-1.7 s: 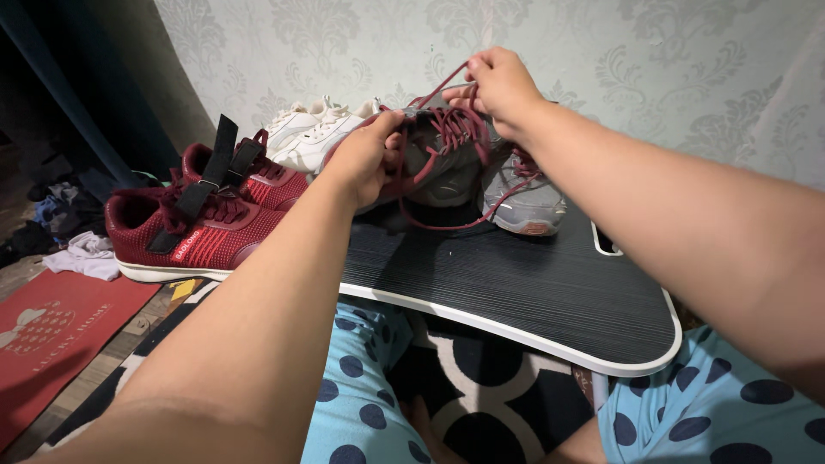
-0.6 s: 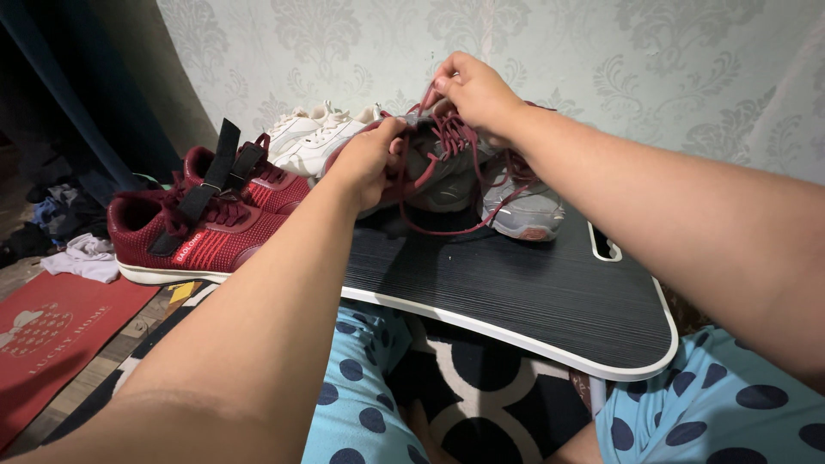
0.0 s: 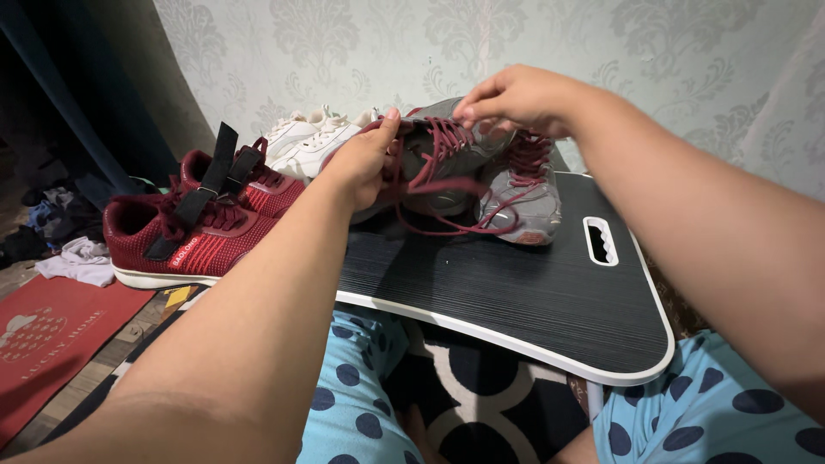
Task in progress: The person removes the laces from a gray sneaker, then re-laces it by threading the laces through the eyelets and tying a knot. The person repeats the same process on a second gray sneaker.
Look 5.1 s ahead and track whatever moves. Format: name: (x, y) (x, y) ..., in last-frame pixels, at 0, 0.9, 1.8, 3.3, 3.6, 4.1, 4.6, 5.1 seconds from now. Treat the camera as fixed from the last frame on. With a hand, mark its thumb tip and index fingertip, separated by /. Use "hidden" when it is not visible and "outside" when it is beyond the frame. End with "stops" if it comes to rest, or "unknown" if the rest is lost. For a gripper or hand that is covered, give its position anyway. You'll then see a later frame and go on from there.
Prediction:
gray sneaker with maroon lining: (432, 150) (433, 152) (432, 151) (405, 153) (403, 161) (421, 156) (423, 161) (428, 159)
maroon shoelace: (445, 142) (436, 145) (424, 144) (414, 120) (376, 211) (452, 130) (432, 134) (450, 131)
left hand: (394, 112)/(412, 132) (399, 112)/(418, 130) (404, 117)/(416, 132) (346, 92)/(348, 87) (424, 123)/(412, 109) (429, 165)/(410, 159) (425, 148)/(405, 149) (424, 161)/(404, 156)
right hand: (463, 116)/(455, 118) (438, 105)/(435, 111) (447, 137)/(456, 146) (456, 133)/(449, 138) (452, 126)/(446, 131) (473, 120)/(471, 131) (440, 147)/(439, 131) (503, 119)/(502, 111)

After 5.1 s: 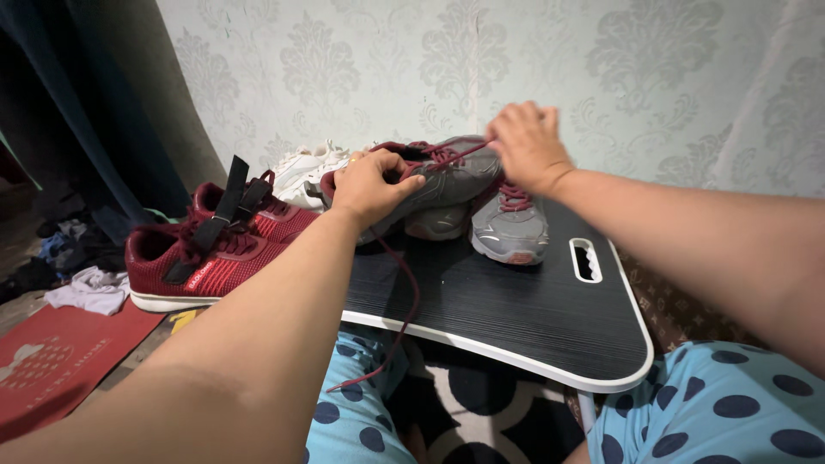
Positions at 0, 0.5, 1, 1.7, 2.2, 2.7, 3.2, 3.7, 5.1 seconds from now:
maroon shoelace: (445, 157) (436, 167) (423, 174) (443, 157) (422, 175) (438, 157) stops
left hand: (421, 184)/(403, 180) (421, 185)/(402, 184) (422, 192)/(405, 188) (419, 189)/(402, 187) (419, 190)/(400, 188) (416, 186)/(400, 183) (417, 178)/(401, 181) (421, 169)/(402, 177) (425, 192)/(394, 148)
right hand: (492, 146)/(491, 139) (461, 176)/(447, 157) (434, 184)/(440, 173) (493, 141)/(500, 137) (429, 180)/(432, 168) (473, 142)/(479, 137) (443, 172)/(440, 155) (439, 169)/(442, 163) (430, 138)/(430, 149)

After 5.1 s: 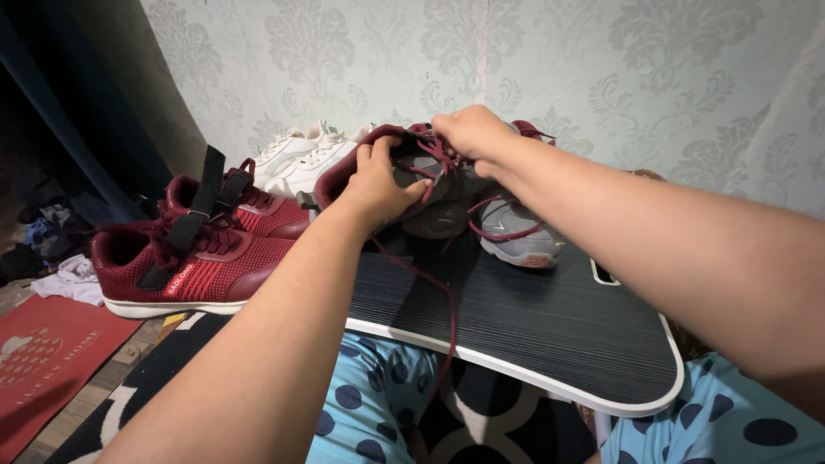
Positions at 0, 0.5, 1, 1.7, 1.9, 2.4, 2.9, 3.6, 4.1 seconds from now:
gray sneaker with maroon lining: (415, 170) (419, 172) (423, 170) (417, 171) (419, 168) (430, 170) (428, 173) (426, 176) (426, 183)
maroon shoelace: (438, 155) (435, 155) (427, 156) (430, 160) (429, 156) (436, 155) (441, 157) (450, 162) (447, 173)
left hand: (427, 191)/(393, 139) (425, 188)/(387, 140) (424, 186)/(394, 139) (421, 188)/(398, 139) (422, 192)/(397, 138) (422, 198)/(395, 137) (423, 202)/(393, 141) (430, 206)/(396, 158) (432, 212)/(388, 166)
right hand: (434, 128)/(434, 140) (453, 175)/(460, 171) (428, 139)/(428, 138) (447, 120)/(452, 139) (436, 121)/(450, 115) (428, 127)/(430, 128) (445, 117)/(437, 102) (507, 90)/(514, 96) (430, 156)/(421, 148)

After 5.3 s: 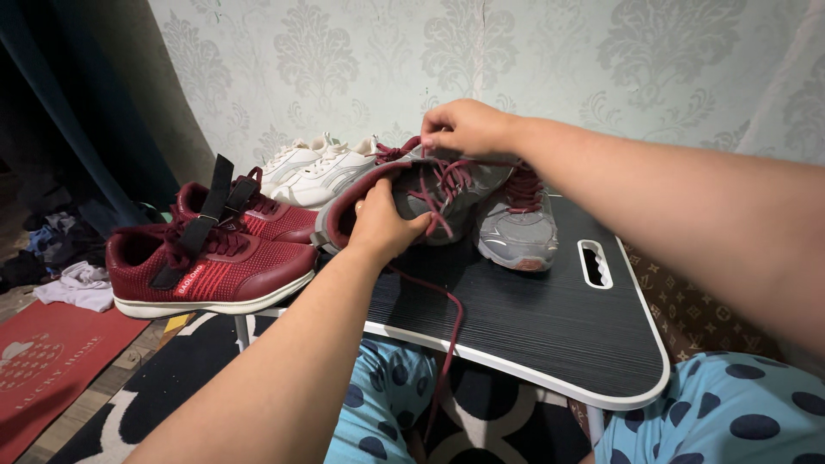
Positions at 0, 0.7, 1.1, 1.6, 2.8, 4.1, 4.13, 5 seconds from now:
gray sneaker with maroon lining: (423, 193) (430, 184) (404, 155) (412, 191) (417, 223) (412, 230) (412, 230) (418, 220)
maroon shoelace: (442, 177) (456, 170) (421, 135) (450, 161) (404, 177) (395, 178) (394, 179) (379, 179)
left hand: (430, 221)/(395, 173) (433, 210)/(397, 175) (420, 165)/(403, 143) (426, 171)/(441, 153) (386, 154)/(378, 153) (378, 166)/(376, 163) (379, 168)/(376, 166) (335, 160)/(346, 164)
right hand: (428, 143)/(430, 142) (485, 86)/(491, 82) (440, 134)/(458, 109) (444, 132)/(442, 118) (408, 163)/(404, 154) (409, 178)/(406, 164) stops

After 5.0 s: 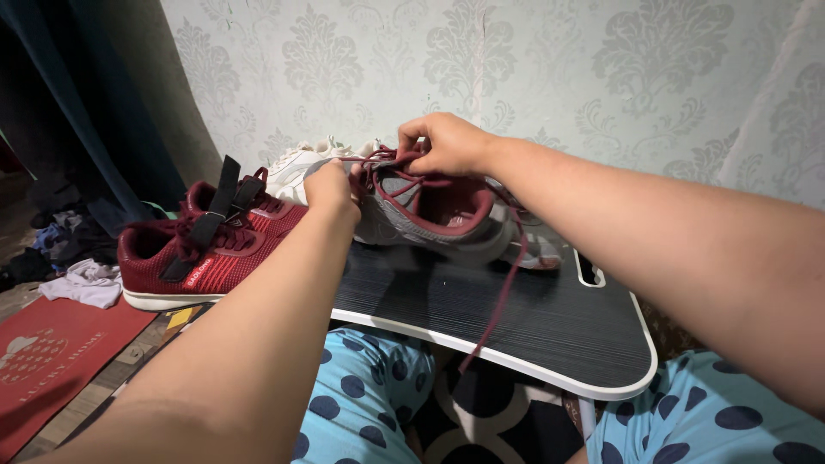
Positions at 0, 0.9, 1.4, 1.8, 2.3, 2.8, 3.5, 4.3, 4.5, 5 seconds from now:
gray sneaker with maroon lining: (419, 213) (407, 219) (420, 199) (424, 219) (446, 224) (412, 173) (424, 203) (429, 210) stops
maroon shoelace: (383, 174) (368, 170) (392, 165) (386, 190) (426, 195) (385, 137) (416, 196) (429, 196) stops
gray sneaker with maroon laces: (531, 235) (531, 235) (531, 235) (531, 235) (548, 218) (582, 222) (565, 238) stops
gray sneaker with maroon laces: hidden hidden hidden hidden (468, 150) (507, 199) (490, 192) stops
left hand: (342, 156)/(352, 159) (307, 142)/(318, 149) (378, 153)/(368, 98) (377, 154)/(386, 164) (433, 190)/(415, 179) (371, 134)/(361, 136) (400, 156)/(381, 156) (378, 140)/(391, 158) (331, 151)/(352, 165) (365, 141)/(352, 139)
right hand: (409, 171)/(404, 161) (416, 173)/(412, 165) (422, 156)/(411, 148) (448, 143)/(458, 132) (473, 179)/(479, 161) (515, 179)/(526, 165) (477, 126)/(484, 120) (434, 135)/(426, 143) (418, 158)/(426, 152) (434, 142)/(429, 148)

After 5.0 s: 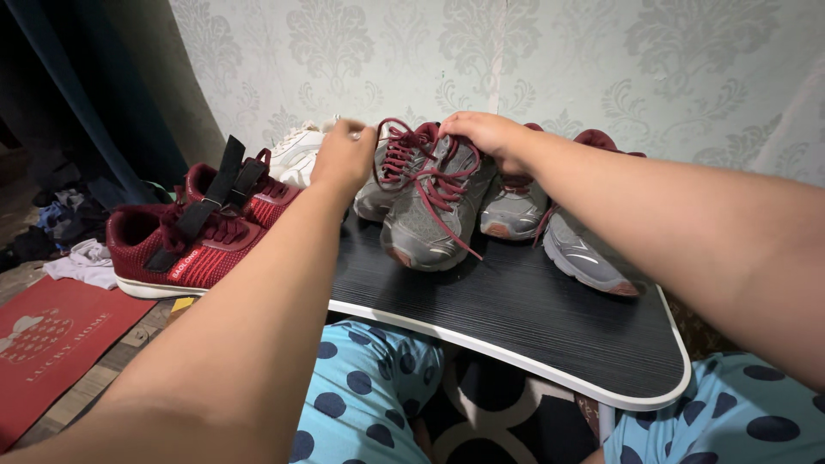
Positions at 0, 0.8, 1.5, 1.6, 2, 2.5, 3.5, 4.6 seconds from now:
gray sneaker with maroon lining: (436, 204) (430, 204) (427, 202) (418, 201) (423, 208) (409, 209) (430, 209) (430, 210)
maroon shoelace: (434, 183) (428, 181) (423, 185) (412, 184) (416, 195) (400, 194) (419, 188) (424, 191)
left hand: (370, 128)/(356, 125) (361, 146)/(365, 147) (302, 124)/(268, 114) (360, 150)/(340, 117) (405, 185)/(406, 172) (384, 133)/(402, 113) (417, 190)/(402, 192) (411, 188)/(400, 189)
right hand: (445, 129)/(439, 135) (460, 137)/(455, 137) (447, 135)/(444, 140) (444, 138)/(446, 131) (424, 200)/(429, 184) (427, 197)/(424, 186) (437, 196)/(436, 193) (475, 120)/(473, 124)

